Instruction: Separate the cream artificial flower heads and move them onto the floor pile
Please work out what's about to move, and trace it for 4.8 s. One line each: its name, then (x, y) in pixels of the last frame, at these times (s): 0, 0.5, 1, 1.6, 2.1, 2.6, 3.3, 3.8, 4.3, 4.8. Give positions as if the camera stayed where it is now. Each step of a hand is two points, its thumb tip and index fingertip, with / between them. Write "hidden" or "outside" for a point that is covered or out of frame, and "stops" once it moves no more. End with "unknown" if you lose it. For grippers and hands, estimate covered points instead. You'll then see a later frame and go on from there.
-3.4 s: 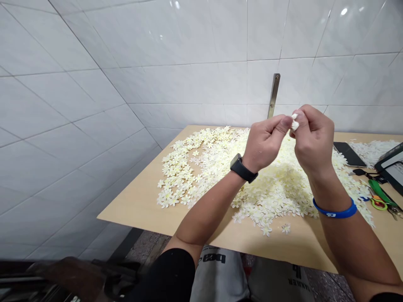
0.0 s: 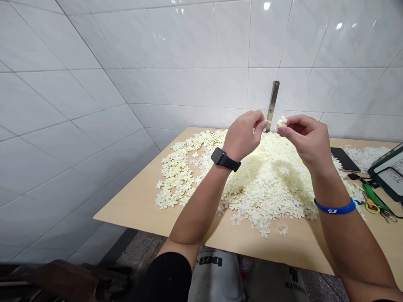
stack of cream flower heads: (281, 122) (277, 125) (280, 124) (280, 124) (279, 126) (279, 126) (270, 165) (272, 136) (271, 147) (272, 145)
left hand: (265, 122)/(263, 128) (273, 126)/(274, 129) (267, 121)/(263, 127) (275, 124)/(275, 127) (278, 122)/(276, 126) (285, 122)/(277, 128) (268, 163)/(265, 166) (269, 136)/(268, 139) (268, 141)/(266, 145) (270, 144)/(270, 146)
right hand: (277, 129)/(283, 128) (274, 130)/(278, 131) (276, 129)/(281, 130) (277, 130)/(281, 130) (277, 129)/(281, 130) (278, 128)/(280, 131) (272, 167)/(273, 168) (273, 136)/(276, 139) (272, 144)/(274, 147) (272, 144)/(274, 146)

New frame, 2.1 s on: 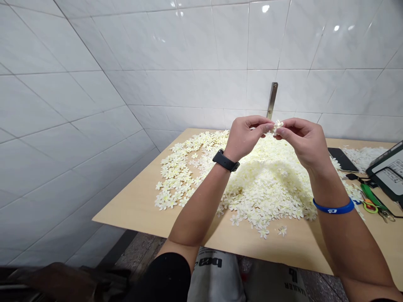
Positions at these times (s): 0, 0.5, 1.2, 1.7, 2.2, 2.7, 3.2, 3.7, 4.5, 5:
stack of cream flower heads: (277, 127) (278, 127) (269, 165) (271, 137) (270, 148) stops
left hand: (277, 123)/(275, 127) (283, 123)/(275, 129) (267, 164)/(265, 167) (268, 137)/(267, 140) (267, 142)/(265, 146) (269, 144)/(269, 147) (267, 144)/(268, 146) (264, 143)/(265, 142) (268, 144)/(267, 147) (270, 144)/(269, 145)
right hand: (275, 130)/(279, 131) (277, 129)/(278, 131) (271, 168)/(272, 169) (272, 137)/(275, 140) (271, 145)/(273, 148) stops

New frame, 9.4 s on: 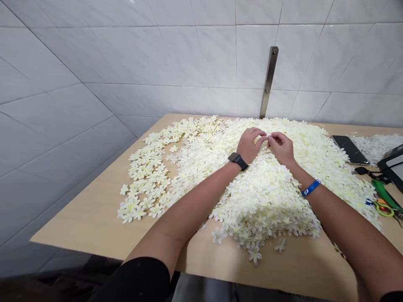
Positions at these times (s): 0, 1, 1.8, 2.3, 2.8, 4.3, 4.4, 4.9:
left hand: (266, 136)/(265, 138) (258, 135)/(259, 133) (262, 135)/(262, 139) (258, 131)/(255, 139) (265, 136)/(265, 138) (263, 134)/(263, 137) (263, 135)/(263, 138) (258, 133)/(259, 136)

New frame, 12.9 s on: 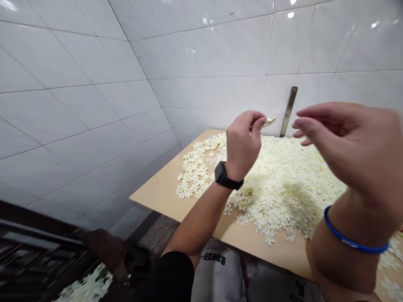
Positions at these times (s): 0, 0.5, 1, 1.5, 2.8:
stack of cream flower heads: (268, 122) (288, 112) (299, 108) (283, 118) (276, 119)
left hand: (261, 120)/(263, 125) (287, 105)/(283, 118) (264, 102)/(265, 109) (279, 119)/(282, 121) (272, 118)/(291, 110)

